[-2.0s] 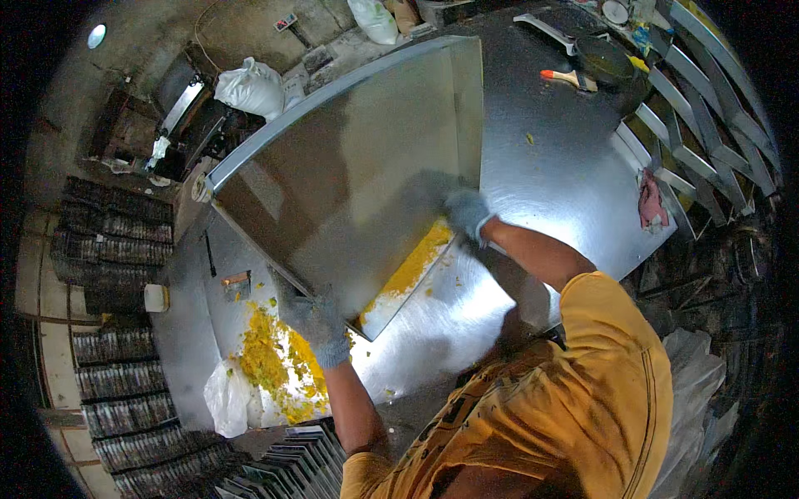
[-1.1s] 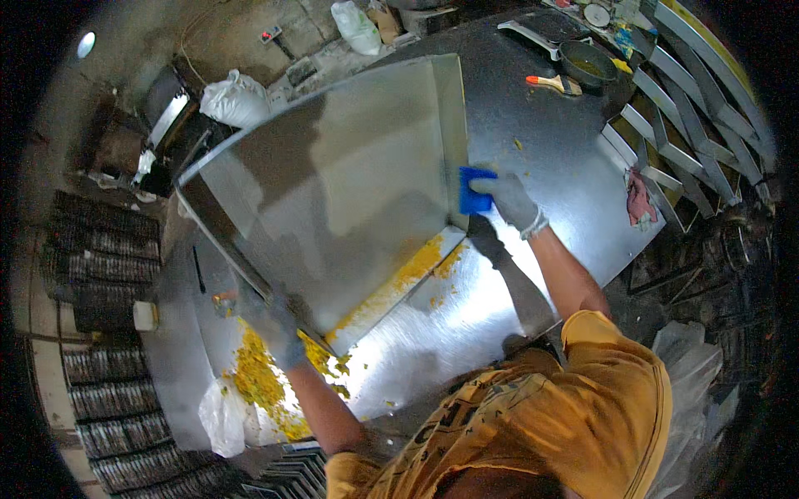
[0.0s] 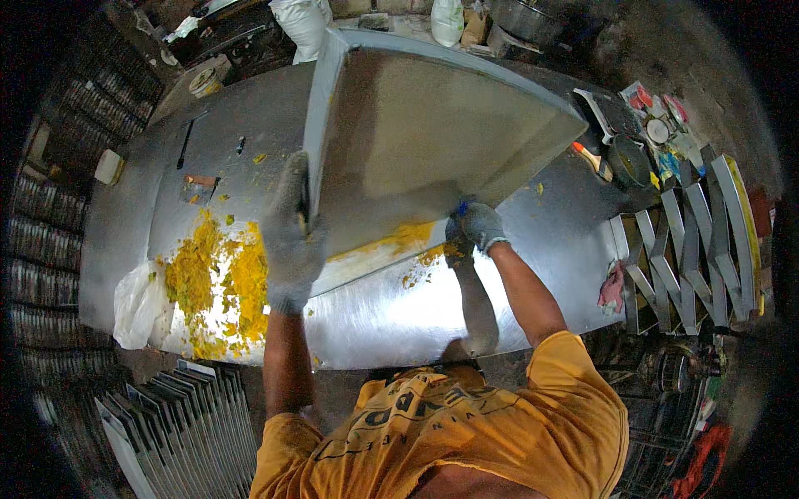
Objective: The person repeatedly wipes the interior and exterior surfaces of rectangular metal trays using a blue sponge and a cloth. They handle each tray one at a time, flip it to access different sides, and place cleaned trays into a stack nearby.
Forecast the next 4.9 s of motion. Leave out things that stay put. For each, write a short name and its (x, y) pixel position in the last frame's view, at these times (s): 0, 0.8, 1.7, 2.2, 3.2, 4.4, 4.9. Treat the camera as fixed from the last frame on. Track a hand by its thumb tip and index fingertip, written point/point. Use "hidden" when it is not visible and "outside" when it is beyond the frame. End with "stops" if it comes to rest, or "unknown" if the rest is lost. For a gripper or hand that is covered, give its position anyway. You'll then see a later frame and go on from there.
rectangular metal tray: (427, 147) (490, 218) (484, 211) (455, 132) (420, 171) (413, 171) (399, 167)
blue scraper sponge: (461, 210) hidden hidden (517, 262) (490, 247) (453, 238) (448, 237)
left hand: (312, 212)/(295, 159) (380, 254)/(357, 205) (395, 218)/(375, 176) (344, 146)/(340, 127) (328, 208)/(320, 189) (313, 205)/(309, 187) (296, 210)/(292, 196)
right hand: (457, 216)/(461, 216) (455, 216)/(458, 216) (338, 231)/(341, 231) (516, 252)/(517, 259) (490, 245)/(494, 247) (460, 238)/(458, 229) (448, 246)/(445, 243)

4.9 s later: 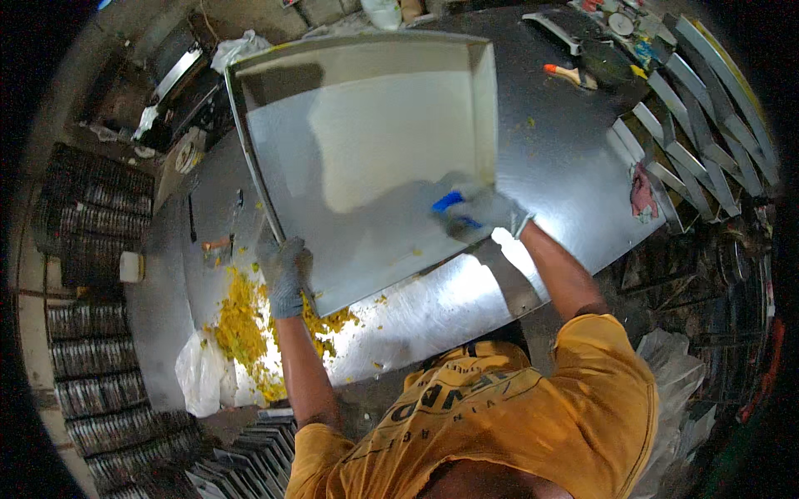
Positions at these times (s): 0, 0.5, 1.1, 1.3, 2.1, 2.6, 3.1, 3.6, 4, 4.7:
rectangular metal tray: (372, 162) (381, 151) (401, 113) (397, 133) (380, 153) (388, 117) (414, 129) (389, 92) (413, 99) (532, 114)
blue scraper sponge: (449, 206) (432, 231) (411, 261) (479, 205) hidden hidden (401, 293) (467, 294) (507, 287) (507, 287)
pink cloth rag: (643, 193) (643, 193) (643, 193) (643, 193) (643, 193) (643, 193) (643, 193) (643, 193) (639, 179) (550, 31)
left hand: (296, 241)/(289, 231) (322, 253)/(298, 216) (340, 228)/(304, 212) (296, 254)/(263, 242) (323, 228)/(310, 216) (357, 222)/(313, 198) (367, 217)/(331, 188) (345, 174)/(315, 162) (392, 184)/(344, 164) (530, 201)/(476, 156)
right hand: (453, 215)/(450, 213) (448, 209)/(449, 210) (415, 217)/(407, 211) (470, 181)/(469, 185) (431, 218)/(434, 217) (388, 258)/(384, 244) (380, 241)/(381, 242) (410, 296)/(405, 289) (626, 173)/(620, 167) (501, 11)/outside

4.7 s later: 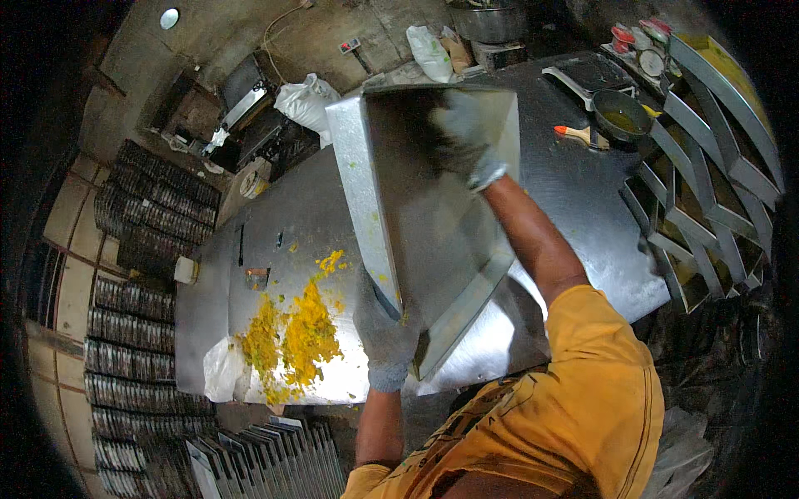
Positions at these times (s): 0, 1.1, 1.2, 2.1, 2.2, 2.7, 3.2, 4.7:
rectangular metal tray: (431, 218) (424, 206) (406, 212) (398, 216) (411, 215) (411, 203) (424, 205) (489, 194)
pink cloth rag: (447, 131) (492, 115) (476, 163) (413, 173) (477, 120) (517, 248) (522, 176) (551, 145)
left hand: (415, 296)/(368, 260) (400, 285)/(353, 247) (384, 289)/(341, 254) (379, 290)/(340, 261) (392, 299)/(349, 267) (390, 296)/(354, 274) (397, 312)/(352, 288) (472, 310)/(431, 261)
right hand: (422, 112)/(421, 93) (487, 115)/(496, 113) (472, 158)/(478, 159) (417, 170)/(415, 168) (476, 125)/(483, 119) (519, 201)/(507, 203) (534, 138)/(524, 136) (555, 133)/(562, 125)

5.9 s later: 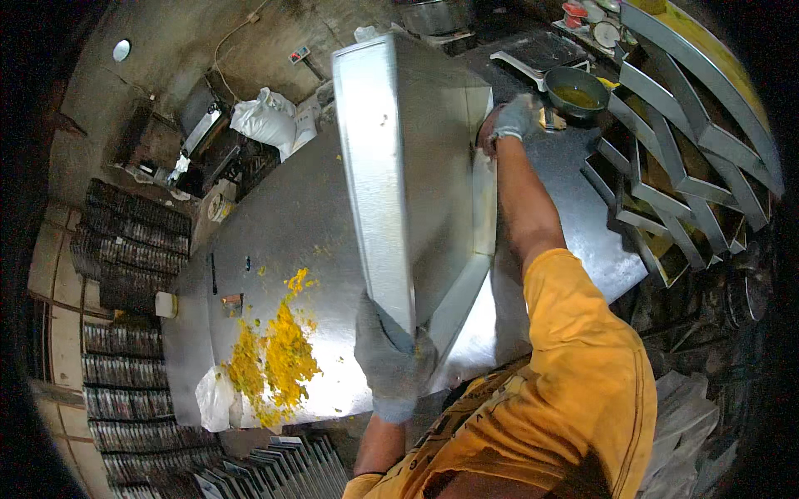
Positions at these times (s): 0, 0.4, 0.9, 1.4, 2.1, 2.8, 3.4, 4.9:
rectangular metal tray: (422, 200) (407, 202) (403, 198) (377, 224) (404, 229) (442, 230) (422, 217) (394, 207)
pink cloth rag: (488, 131) (513, 164) (479, 105) (495, 236) (437, 166) (505, 104) (540, 129) (486, 260)
left hand: (423, 329)/(368, 286) (387, 316)/(344, 271) (369, 304)/(328, 262) (361, 328)/(328, 303) (368, 307)/(339, 277) (442, 318)/(388, 276) (381, 308)/(345, 278) (361, 286)/(326, 260)
right hand: (513, 86)/(512, 92) (485, 144)/(488, 137) (468, 102)/(475, 98) (482, 202)/(471, 207) (455, 104)/(455, 89) (519, 95)/(523, 96) (519, 90)/(519, 101) (469, 242)/(470, 240)

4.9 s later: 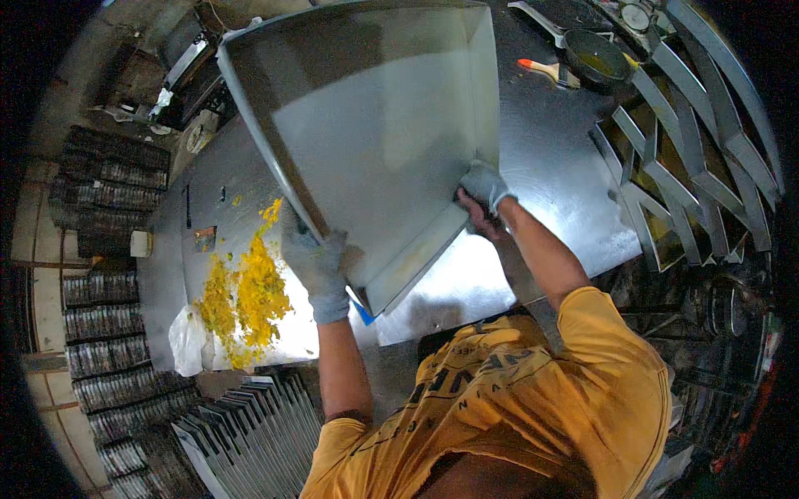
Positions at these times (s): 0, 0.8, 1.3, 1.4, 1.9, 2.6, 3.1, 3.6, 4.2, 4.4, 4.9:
rectangular metal tray: (381, 143) (365, 142) (404, 216) (261, 229) (268, 494) outside (270, 465) outside outside outside outside
pink cloth rag: (477, 212) (398, 308) (436, 255) (442, 246) (428, 288) stops
left hand: (338, 228)/(300, 197) (340, 237)/(302, 220) (404, 300)/(366, 277) (336, 327)/(261, 303) (294, 489)/(274, 457) outside outside outside outside outside outside
right hand: (456, 191)/(458, 189) (378, 267)/(377, 269) (407, 214)/(403, 209) (410, 187)/(406, 183) (367, 390)/(364, 390) (363, 431)/(361, 430) (318, 400)/(317, 402) outside outside outside outside

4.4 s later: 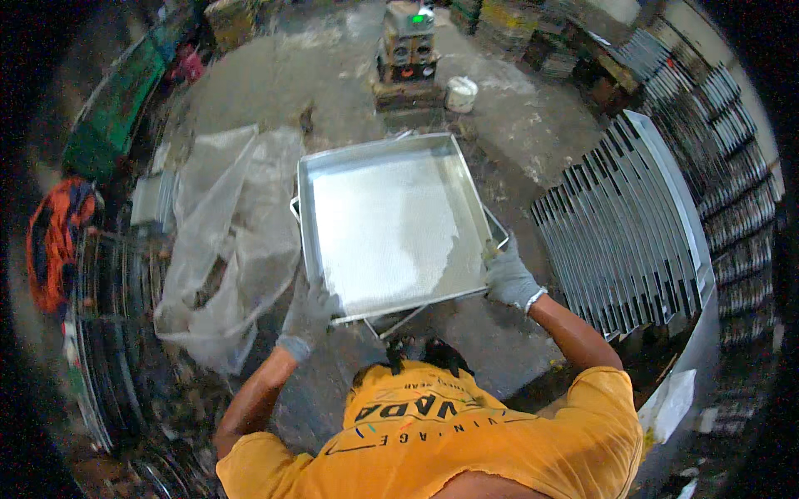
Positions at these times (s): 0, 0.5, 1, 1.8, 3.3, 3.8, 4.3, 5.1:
left hand: (328, 314)/(329, 297) (331, 309)/(334, 299) (476, 301)/(472, 290) (326, 299)/(325, 298) (326, 304)/(339, 305) (442, 353)/(441, 354) outside (558, 448)/(558, 441)
right hand: (485, 278)/(480, 263) (485, 277)/(489, 271) (492, 259)/(485, 261) (486, 267)/(486, 261) (498, 347)/(495, 345) (513, 445)/(505, 447) outside (579, 489)/outside

